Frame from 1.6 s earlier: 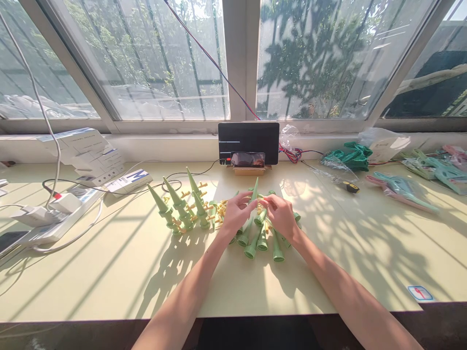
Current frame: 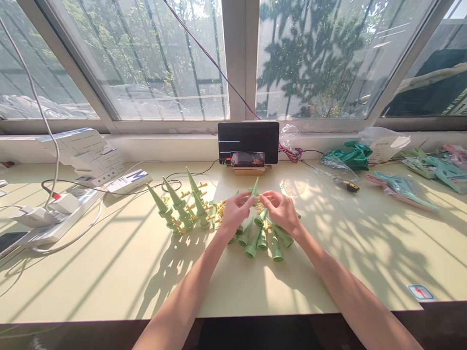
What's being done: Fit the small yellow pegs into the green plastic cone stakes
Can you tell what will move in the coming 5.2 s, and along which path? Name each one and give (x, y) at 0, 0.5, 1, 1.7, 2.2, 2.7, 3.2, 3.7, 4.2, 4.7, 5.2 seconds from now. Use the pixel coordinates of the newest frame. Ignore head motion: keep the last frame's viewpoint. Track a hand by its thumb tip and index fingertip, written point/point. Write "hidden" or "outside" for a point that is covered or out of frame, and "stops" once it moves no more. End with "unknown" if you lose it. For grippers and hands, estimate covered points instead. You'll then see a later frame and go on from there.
right hand: (260, 197)/(261, 201) (261, 200)/(260, 206) (262, 199)/(266, 210) (261, 196)/(267, 210) (259, 198)/(262, 202) (260, 200)/(259, 202) (263, 199)/(267, 211) (264, 195)/(270, 209) (265, 191)/(266, 205) (260, 199)/(260, 205) (261, 198)/(266, 212)

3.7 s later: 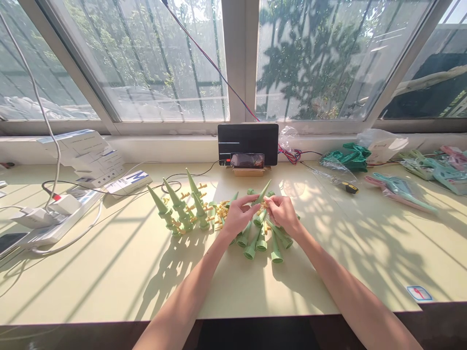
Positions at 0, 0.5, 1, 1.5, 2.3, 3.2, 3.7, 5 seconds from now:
green plastic cone stake: (262, 194) (259, 191) (255, 193) (256, 191) (258, 193) (253, 191) (255, 193) (257, 192)
left hand: (262, 205)/(261, 197) (261, 200)/(259, 194) (257, 196)/(255, 196) (259, 199)/(257, 193) (260, 203)/(258, 194) (255, 197)/(253, 194) stops
right hand: (264, 196)/(269, 210) (264, 193)/(266, 207) (260, 200)/(259, 206) (260, 199)/(265, 213) (261, 198)/(264, 210) (259, 200)/(259, 199) (261, 201)/(260, 208) (261, 196)/(262, 207)

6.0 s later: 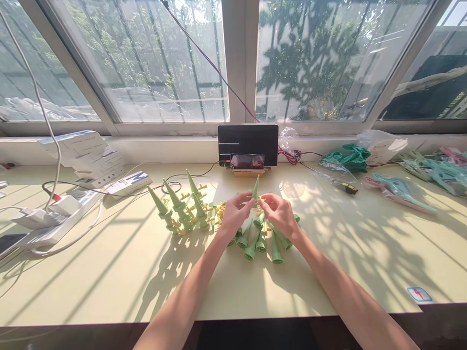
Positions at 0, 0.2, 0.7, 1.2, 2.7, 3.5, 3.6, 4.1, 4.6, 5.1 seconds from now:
left hand: (257, 199)/(255, 194) (258, 201)/(257, 194) (258, 200)/(255, 198) (258, 200)/(255, 198) (248, 202)/(250, 204) (248, 203)/(251, 206) (248, 203)/(251, 206) (249, 203)/(251, 206) (255, 207)/(258, 208) (255, 206)/(260, 207)
right hand: (259, 201)/(260, 201) (259, 200)/(260, 206) (258, 204)/(260, 209) (257, 204)/(259, 209) (261, 210)/(261, 218) (264, 211)/(263, 219) (263, 211)/(262, 219) (256, 205)/(257, 212) (259, 201)/(256, 205) (258, 203)/(257, 205)

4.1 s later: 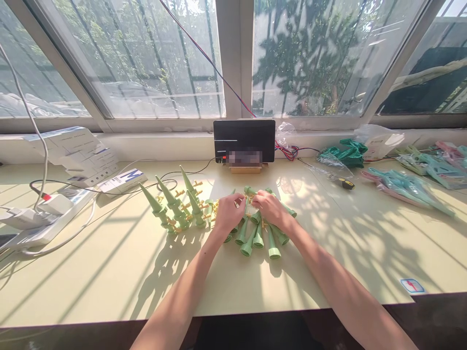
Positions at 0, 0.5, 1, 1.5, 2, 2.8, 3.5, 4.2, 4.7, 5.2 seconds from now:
green plastic cone stake: hidden hidden hidden hidden (231, 200) (240, 194) (242, 192) stops
small yellow peg: hidden (253, 199) (253, 199) (261, 193) (260, 195) (259, 194) (255, 196) (251, 200) stops
right hand: (253, 202)/(254, 208) (256, 198)/(252, 202) (254, 200)/(253, 202) (265, 192)/(259, 192) (264, 193)/(259, 196) (263, 193)/(259, 197) (258, 197)/(254, 199) stops

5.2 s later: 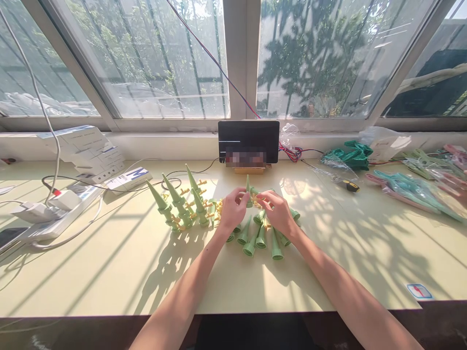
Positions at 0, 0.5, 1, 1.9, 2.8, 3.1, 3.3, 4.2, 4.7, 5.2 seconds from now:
right hand: (259, 199)/(255, 200) (258, 199)/(256, 200) (259, 198)/(259, 205) (256, 203)/(256, 202) (256, 203)/(256, 201) (257, 201)/(258, 208) (258, 199)/(264, 214) (257, 201)/(259, 210) (256, 200)/(257, 203) (257, 203)/(257, 207)

